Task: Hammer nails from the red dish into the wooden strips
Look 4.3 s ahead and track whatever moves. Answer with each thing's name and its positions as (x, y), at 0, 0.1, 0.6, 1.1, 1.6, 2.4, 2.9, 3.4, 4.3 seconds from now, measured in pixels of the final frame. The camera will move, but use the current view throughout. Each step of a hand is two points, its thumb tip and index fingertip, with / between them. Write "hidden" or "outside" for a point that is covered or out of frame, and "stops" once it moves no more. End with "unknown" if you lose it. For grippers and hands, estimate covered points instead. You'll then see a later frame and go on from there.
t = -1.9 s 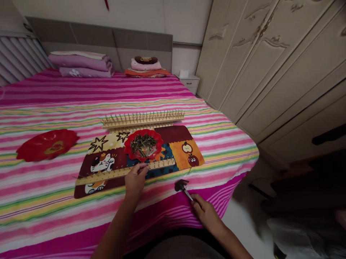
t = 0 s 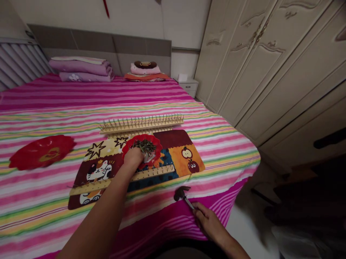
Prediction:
claw hammer: (187, 201) (187, 201) (186, 201) (187, 202) (171, 193) (186, 201) stops
small metal nail: hidden hidden (136, 161) (141, 171) (143, 175) (142, 174) hidden hidden hidden
left hand: (142, 156)/(142, 157) (143, 156)/(143, 157) (135, 161)/(134, 160) (142, 174)/(141, 173) (142, 177)/(144, 176) (139, 178)/(141, 175) (142, 158)/(143, 159) (146, 158)/(144, 158) (131, 180)/(131, 177)
right hand: (192, 208)/(188, 210) (192, 208)/(188, 209) (192, 209)/(188, 210) (192, 210)/(187, 209) (179, 203)/(173, 198) (193, 209)/(187, 205) stops

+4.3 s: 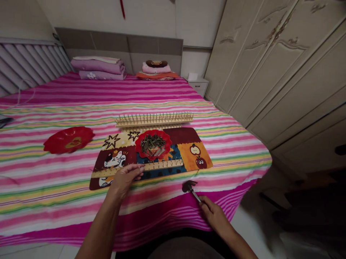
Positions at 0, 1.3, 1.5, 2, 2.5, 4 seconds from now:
claw hammer: (195, 195) (175, 178) (159, 167) (181, 188) (193, 192) (192, 195)
left hand: (145, 168)/(143, 166) (148, 169)/(148, 170) (148, 169)/(149, 169) (148, 170)/(149, 168) (153, 149)/(151, 151) (141, 162)/(141, 158)
right hand: (200, 202)/(195, 199) (182, 187)/(176, 181) (167, 176)/(161, 169) (190, 196)/(184, 193) (199, 199)/(195, 200) (198, 202)/(193, 199)

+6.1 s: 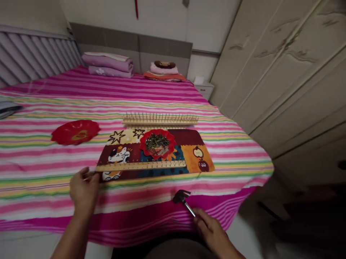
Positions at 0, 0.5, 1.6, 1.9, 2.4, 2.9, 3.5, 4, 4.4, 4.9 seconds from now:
claw hammer: (187, 206) (190, 210) (196, 200) (196, 200) (195, 200) stops
wooden strip partly filled with nails: (141, 166) (153, 166) (166, 165) stops
left hand: (102, 172)/(95, 168) (120, 173)/(117, 168) (151, 147)/(151, 148) (154, 150)/(156, 150) (153, 152)/(154, 154) (153, 150)/(153, 153) (151, 137)/(150, 139) (147, 149)/(148, 151) (151, 145)/(149, 146) (146, 143)/(147, 142)
right hand: (195, 217)/(189, 214) (197, 221)/(192, 223) (202, 208)/(198, 211) (202, 208)/(198, 210) (202, 207)/(198, 211) (202, 207)/(198, 211) (201, 207)/(197, 210) (201, 208)/(196, 210) stops

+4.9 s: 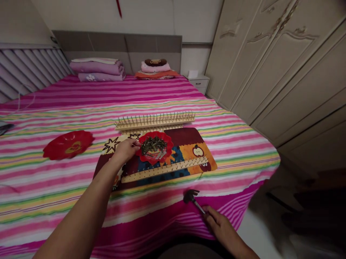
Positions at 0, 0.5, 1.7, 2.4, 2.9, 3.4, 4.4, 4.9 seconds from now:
claw hammer: (196, 204) (196, 203) (196, 204) (197, 204) (197, 206) (181, 170) (198, 198) (198, 198)
left hand: (141, 148)/(141, 147) (147, 155)/(147, 157) (166, 172)/(164, 171) (170, 169)/(168, 169) (169, 170)/(169, 169) (167, 170)/(169, 171) (146, 151)/(148, 152) (151, 156)/(153, 155)
right hand: (204, 213)/(199, 212) (204, 211)/(199, 212) (204, 213)/(200, 215) (205, 213)/(200, 214) (206, 215)/(199, 212) (188, 182)/(182, 173) (206, 207)/(199, 205) (205, 206)/(199, 205)

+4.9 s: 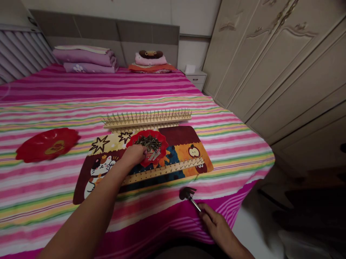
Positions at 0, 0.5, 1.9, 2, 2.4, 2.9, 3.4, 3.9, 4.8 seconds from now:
small metal nail: hidden hidden (144, 171) (152, 174) (145, 188) (147, 195) (149, 203) (151, 174) (155, 171)
left hand: (143, 157)/(146, 157) (140, 158)/(144, 159) (145, 173)/(144, 168) (150, 177)/(149, 173) (145, 192)/(146, 189) (143, 203)/(146, 205) (147, 210)/(151, 202) (152, 179)/(150, 173) (155, 175)/(156, 173)

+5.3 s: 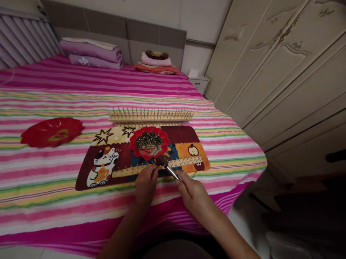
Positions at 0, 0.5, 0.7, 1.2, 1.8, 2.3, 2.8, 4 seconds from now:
claw hammer: (170, 170) (186, 201) (186, 199) (186, 198) (185, 198) (185, 198) (185, 198) (181, 195)
small metal nail: hidden hidden hidden hidden (149, 145) (139, 169) (145, 172) (152, 166)
left hand: (156, 170)/(158, 168) (151, 168)/(153, 165) (148, 153)/(149, 153) (152, 151)/(151, 151) (151, 147)/(148, 148) (143, 173)/(135, 169) (145, 175)/(144, 171) (151, 169)/(152, 167)
right hand: (178, 181)/(172, 174) (193, 209)/(187, 209) (192, 208)/(188, 210) (191, 206)/(189, 210) (192, 207)/(188, 210) (191, 208)/(187, 209) (192, 207)/(187, 209) (188, 205)/(182, 201)

